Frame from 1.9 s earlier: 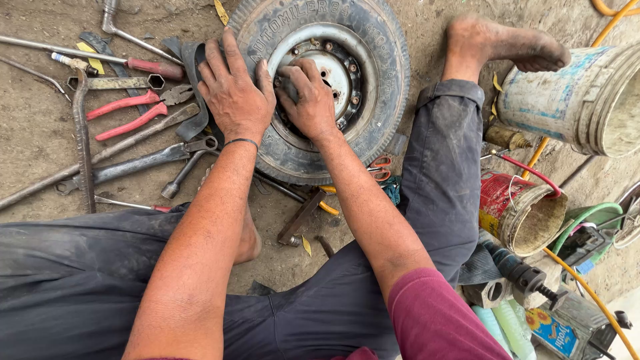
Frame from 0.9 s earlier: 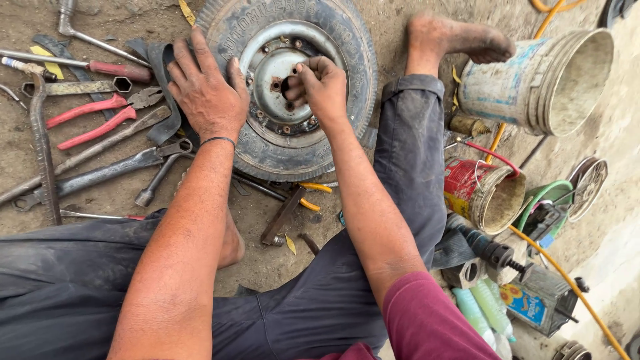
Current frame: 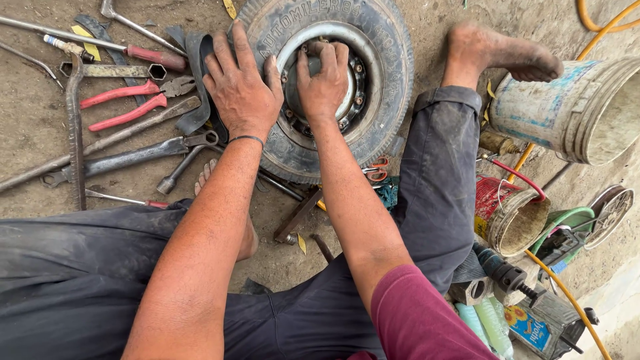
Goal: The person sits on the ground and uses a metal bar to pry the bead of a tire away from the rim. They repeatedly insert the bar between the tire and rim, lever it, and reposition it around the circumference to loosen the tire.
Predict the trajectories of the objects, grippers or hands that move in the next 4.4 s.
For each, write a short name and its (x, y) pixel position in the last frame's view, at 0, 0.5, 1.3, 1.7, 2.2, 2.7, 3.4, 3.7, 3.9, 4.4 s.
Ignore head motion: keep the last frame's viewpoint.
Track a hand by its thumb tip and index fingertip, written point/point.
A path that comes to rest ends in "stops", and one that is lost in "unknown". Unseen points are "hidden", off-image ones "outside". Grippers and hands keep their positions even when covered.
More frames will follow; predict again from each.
metal T-handle socket wrench: hidden hidden hidden (411, 256) (411, 256) (411, 256) (402, 257) (415, 291) (451, 326) (577, 296)

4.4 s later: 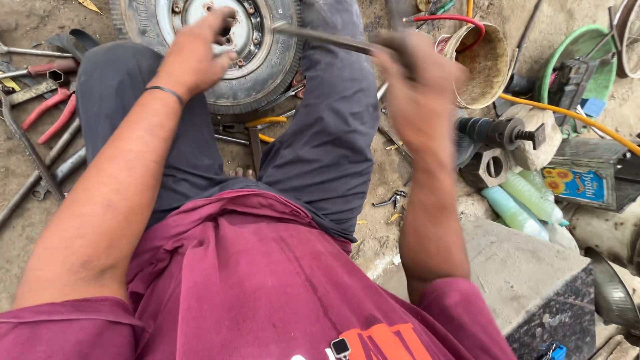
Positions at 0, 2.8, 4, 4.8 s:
metal T-handle socket wrench: (390, 52) (202, 17) (159, 2) (182, 14)
left hand: (233, 55)/(231, 16) outside (242, 28)/outside (238, 20)/(274, 0)
right hand: (378, 57)/(383, 46) (207, 132)/(223, 120) (287, 88)/(292, 11) (281, 58)/(296, 36)

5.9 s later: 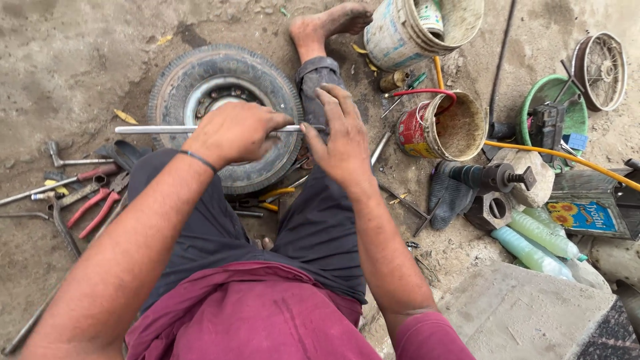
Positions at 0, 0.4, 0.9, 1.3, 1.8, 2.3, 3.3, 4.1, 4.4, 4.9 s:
metal T-handle socket wrench: (212, 129) (229, 121) (226, 112) (212, 117) (211, 143) (204, 99) (217, 110) (263, 68) (269, 45) (266, 53)
left hand: (270, 136)/(281, 120) (264, 103)/(271, 78) (248, 80)/(238, 45) (278, 110)/(278, 90) (258, 118)/(281, 90) (262, 82)/(261, 70) (163, 142)/(153, 131) (168, 144)/(164, 140) (167, 144)/(163, 140) (182, 134)/(177, 131)
right hand: (304, 133)/(315, 112) (260, 174)/(268, 168) (227, 197)/(242, 195) (277, 153)/(289, 159) (294, 98)/(298, 94) (259, 158)/(259, 163) (221, 126)/(224, 122) (262, 74)/(260, 67) (268, 60)/(268, 47) (263, 60)/(263, 50)

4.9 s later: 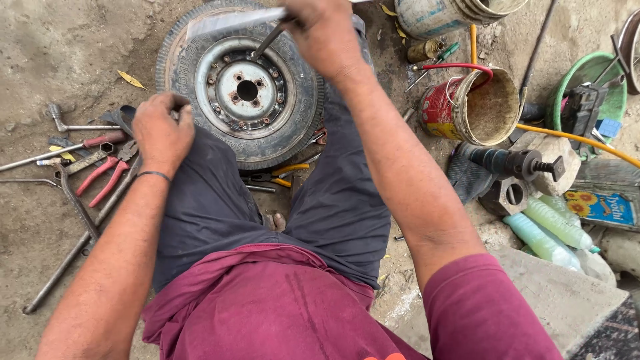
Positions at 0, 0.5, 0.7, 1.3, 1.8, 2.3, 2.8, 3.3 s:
metal T-handle socket wrench: (290, 14) (245, 1) outside outside outside (256, 17) (267, 79) hidden
left hand: (193, 104)/(188, 100) outside outside outside (285, 36)/outside outside (244, 119)/(225, 98) outside
right hand: (286, 22)/(286, 10) (327, 60)/(338, 27) (317, 58)/(326, 57) (282, 91)/(291, 81) outside (283, 98)/(277, 104) outside (174, 100)/(193, 83)

